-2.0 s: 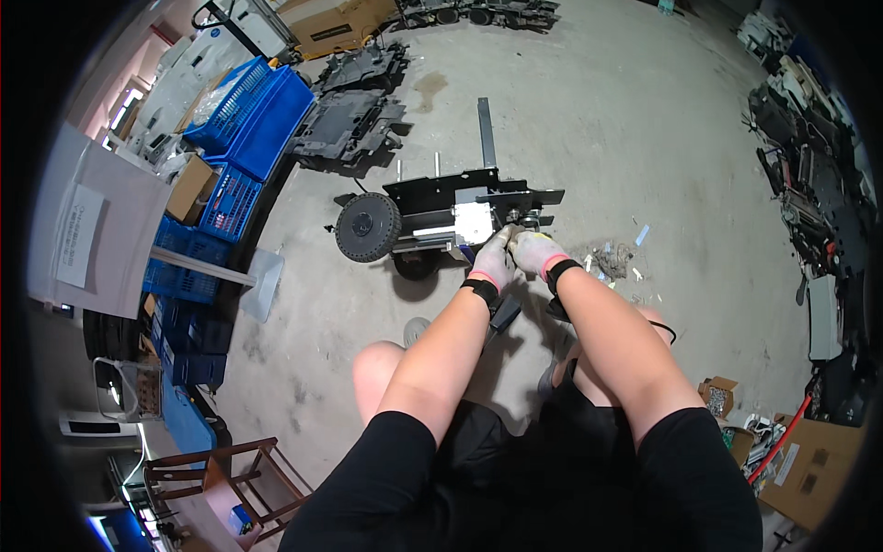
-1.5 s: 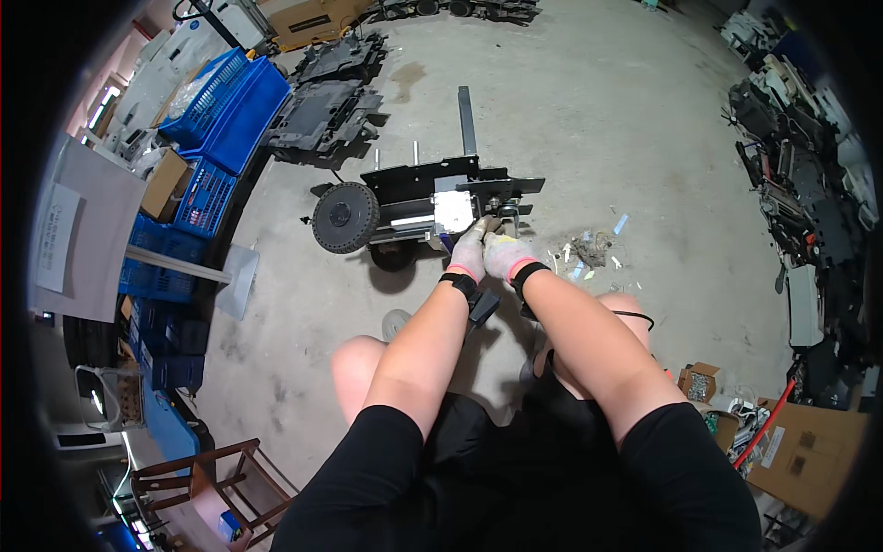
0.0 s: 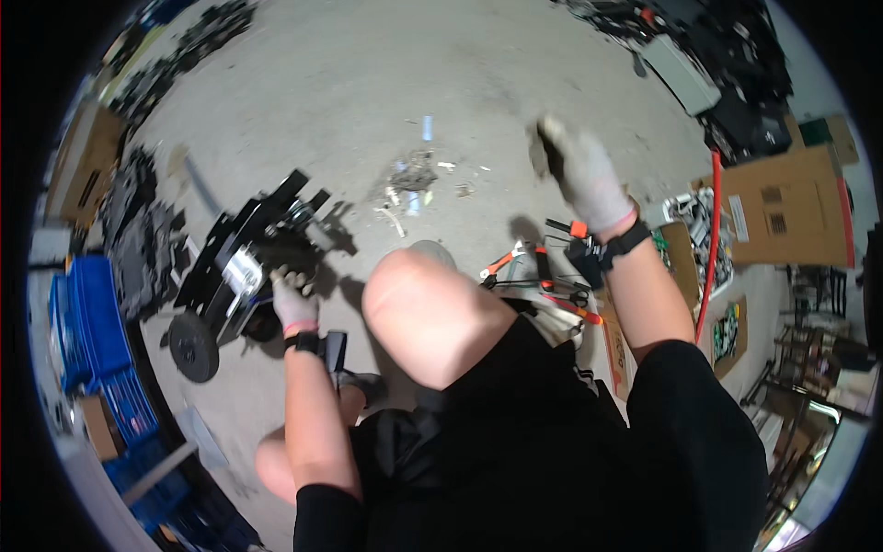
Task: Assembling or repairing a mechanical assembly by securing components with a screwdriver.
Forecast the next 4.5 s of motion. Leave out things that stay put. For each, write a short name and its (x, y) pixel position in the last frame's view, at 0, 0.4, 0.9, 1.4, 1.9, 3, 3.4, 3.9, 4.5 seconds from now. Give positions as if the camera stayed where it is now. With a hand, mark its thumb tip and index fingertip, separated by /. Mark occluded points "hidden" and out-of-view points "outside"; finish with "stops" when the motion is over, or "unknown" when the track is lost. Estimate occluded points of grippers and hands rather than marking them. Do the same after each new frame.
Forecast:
red and yellow screwdriver: hidden (520, 314) (520, 314) (520, 314) (516, 323) (590, 239) (697, 152) (332, 307) (321, 314)
left hand: (271, 270)/(284, 266) (263, 279)/(273, 278) (246, 287)/(258, 290) (237, 292)/(247, 297) (250, 285)/(260, 284) (260, 276)/(274, 267) (278, 262)/(294, 256) (286, 250)/(304, 245) (299, 248)/(316, 243)
right hand: (538, 130)/(520, 149) (548, 328)/(552, 330) (544, 323)/(548, 321) (548, 319)/(548, 326) (510, 347)/(514, 346) (571, 253)/(575, 249) (709, 11)/(626, 5) (317, 242)/(317, 265) (303, 267)/(306, 272)

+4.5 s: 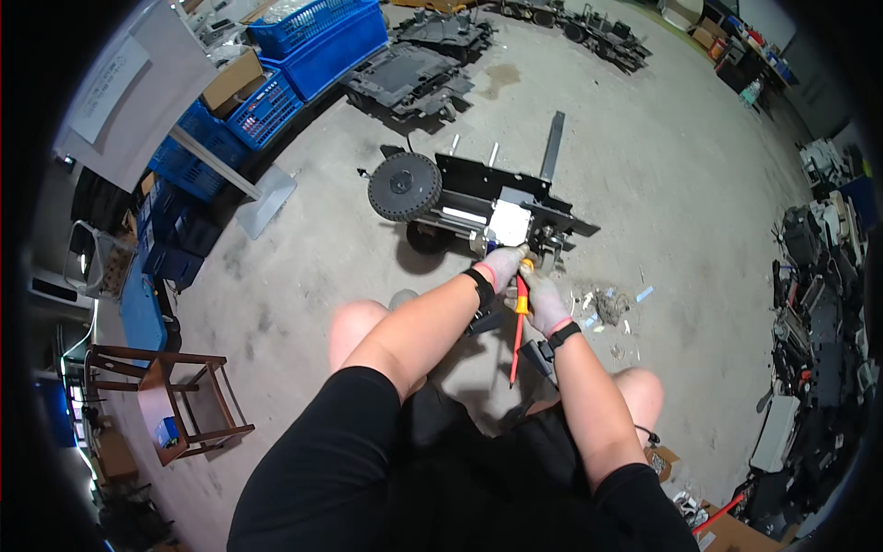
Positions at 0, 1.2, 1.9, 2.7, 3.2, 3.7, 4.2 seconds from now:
red and yellow screwdriver: (521, 312) (523, 277) (518, 312) (526, 308) (521, 310) (527, 310) (534, 314)
right hand: (527, 267)/(519, 269) (517, 278)/(526, 271) (531, 267)/(521, 271) (526, 272)/(524, 276) (541, 259)/(534, 259) stops

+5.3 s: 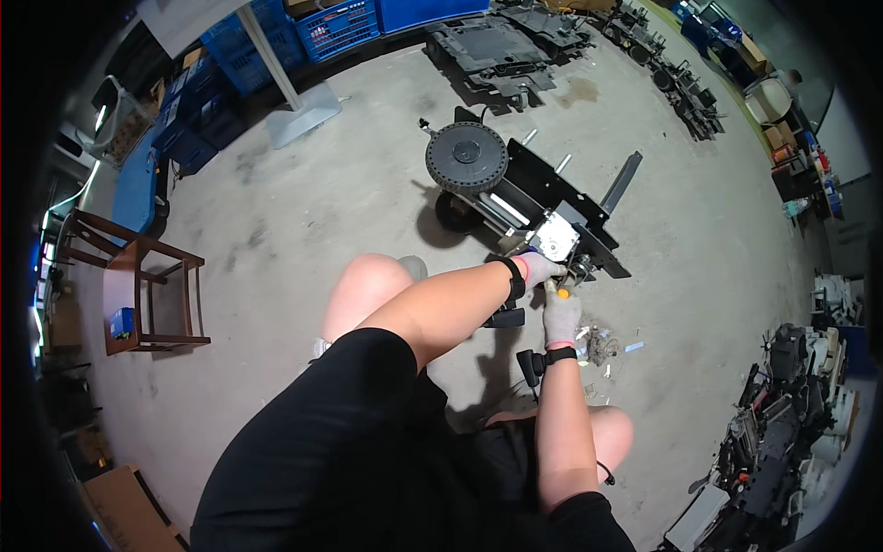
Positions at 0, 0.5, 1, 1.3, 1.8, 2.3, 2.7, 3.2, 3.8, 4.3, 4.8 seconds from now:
red and yellow screwdriver: (563, 294) (530, 335) (568, 294) (569, 293) (534, 331) (548, 327) (539, 332) (532, 327) stops
left hand: (570, 275)/(566, 280) (571, 276)/(570, 278) (564, 280)/(556, 273) (567, 276)/(559, 269) (574, 278)/(565, 281) (575, 283)/(566, 285) (571, 282)/(561, 279) (567, 274)/(559, 275) (573, 293)/(558, 292) stops
right hand: (553, 284)/(554, 290) (555, 292)/(546, 287) (546, 286)/(555, 285) (554, 284)/(568, 280) (580, 288)/(557, 298) (583, 299)/(571, 298) (579, 293)/(562, 296) (567, 287)/(554, 286) (545, 302)/(550, 299) (554, 301)/(552, 293) (537, 321)/(531, 320)

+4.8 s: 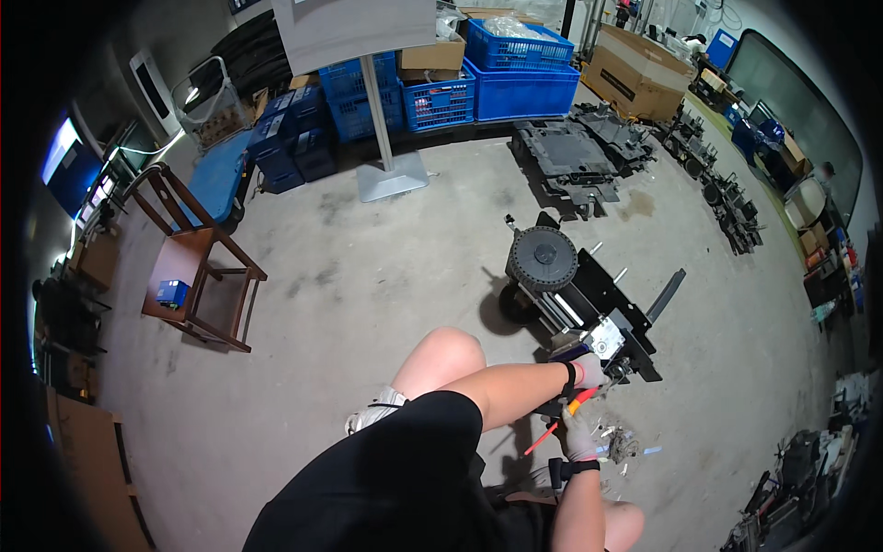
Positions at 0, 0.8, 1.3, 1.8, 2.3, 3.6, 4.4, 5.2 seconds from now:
red and yellow screwdriver: (566, 415) (547, 434) (552, 450) (576, 424) (569, 427) (578, 427) (580, 414) (559, 421)
left hand: (613, 386)/(598, 383) (614, 380)/(601, 387) (614, 381)/(596, 385) (617, 376)/(610, 391) (614, 360)/(612, 383) (612, 370)/(611, 388) (615, 375)/(608, 386) (615, 378)/(601, 373)
right hand: (574, 411)/(568, 410) (566, 410)/(567, 406) (552, 413)/(556, 403) (586, 416)/(565, 423) (583, 420)/(564, 426) (585, 431)/(566, 443) (570, 434)/(559, 450) (549, 438)/(547, 441)

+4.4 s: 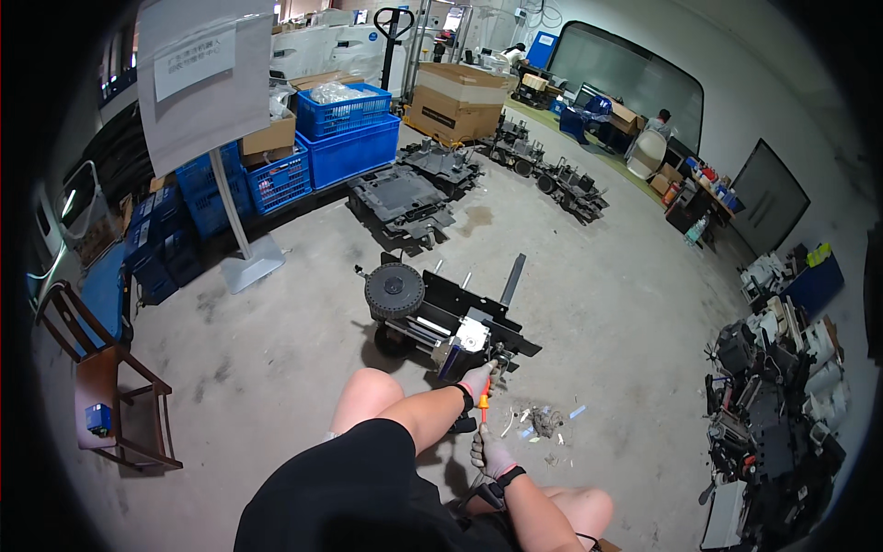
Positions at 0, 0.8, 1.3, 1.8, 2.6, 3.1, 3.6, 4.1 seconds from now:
red and yellow screwdriver: (484, 407) (470, 422) (475, 405) (486, 405) (480, 397) (480, 397) (489, 406) (480, 421)
left hand: (499, 364)/(498, 375) (501, 366)/(487, 368) (507, 362)/(505, 373) (491, 355)/(500, 373) (470, 416)/(464, 416) (489, 427)/(485, 432) (468, 437)/(472, 442) (456, 444)/(455, 436)
right hand: (483, 426)/(481, 443) (469, 439)/(469, 442) (483, 418)/(479, 412) (498, 359)/(488, 366) (492, 351)/(489, 358) (490, 346)/(486, 360) (475, 361)/(474, 373) (469, 363)/(470, 366)

